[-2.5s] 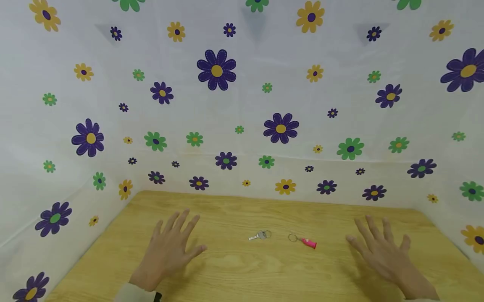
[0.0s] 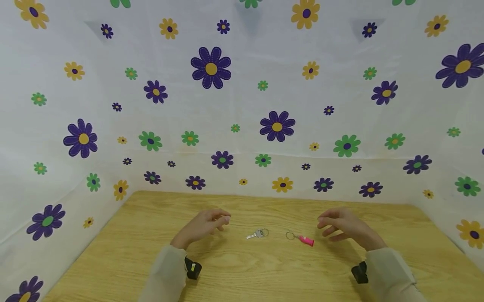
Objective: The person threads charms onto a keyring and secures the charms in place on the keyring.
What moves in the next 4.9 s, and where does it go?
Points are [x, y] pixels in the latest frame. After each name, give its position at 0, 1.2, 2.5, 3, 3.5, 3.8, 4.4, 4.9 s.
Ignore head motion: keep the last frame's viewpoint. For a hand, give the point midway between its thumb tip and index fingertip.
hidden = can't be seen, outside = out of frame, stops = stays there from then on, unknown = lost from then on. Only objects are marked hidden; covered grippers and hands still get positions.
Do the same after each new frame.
left hand: [231, 214] [247, 213] [259, 222] [262, 229] [263, 231] [261, 230] stops
right hand: [318, 218] [308, 220] [297, 231] [297, 232] [297, 235] [297, 236] [301, 231] [301, 231]

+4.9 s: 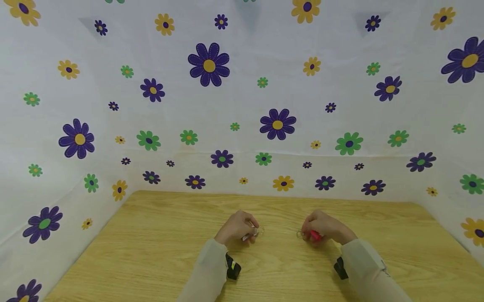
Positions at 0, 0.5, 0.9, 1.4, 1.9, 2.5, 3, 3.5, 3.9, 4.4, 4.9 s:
silver key with small ring: [253, 232] [253, 231] [254, 230] [259, 228] [263, 226] [266, 226] [270, 227] [272, 228] [271, 227] [269, 227] [267, 229]
pink charm with keyring: [313, 236] [310, 235] [311, 236] [309, 236] [306, 235] [301, 235] [297, 236] [297, 236] stops
left hand: [259, 228] [259, 226] [259, 224] [263, 224] [266, 222] [270, 222] [274, 224] [276, 224] [275, 224] [273, 224] [271, 226]
right hand: [303, 231] [301, 228] [298, 230] [295, 230] [291, 228] [286, 228] [283, 230] [281, 229] [280, 229] [282, 227] [282, 225]

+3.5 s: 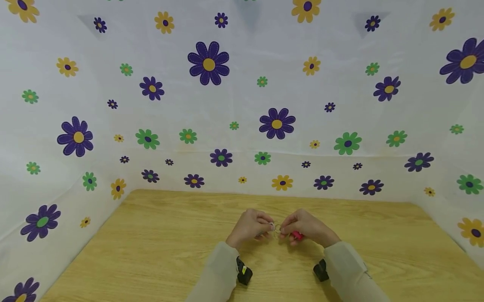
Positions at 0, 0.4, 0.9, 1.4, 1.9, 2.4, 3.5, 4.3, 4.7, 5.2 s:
right hand: [280, 228] [278, 228] [281, 226] [280, 224] [278, 223] [279, 227] [279, 218] stops

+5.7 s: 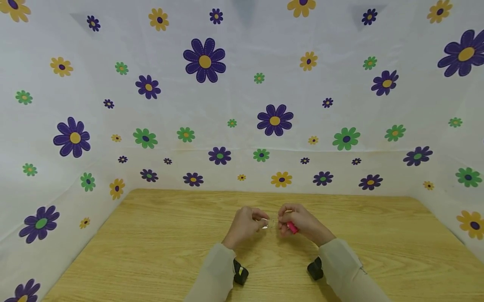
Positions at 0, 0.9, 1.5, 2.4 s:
left hand: [269, 219] [269, 216] [264, 216] [260, 213]
right hand: [279, 217] [281, 216] [289, 216] [295, 216]

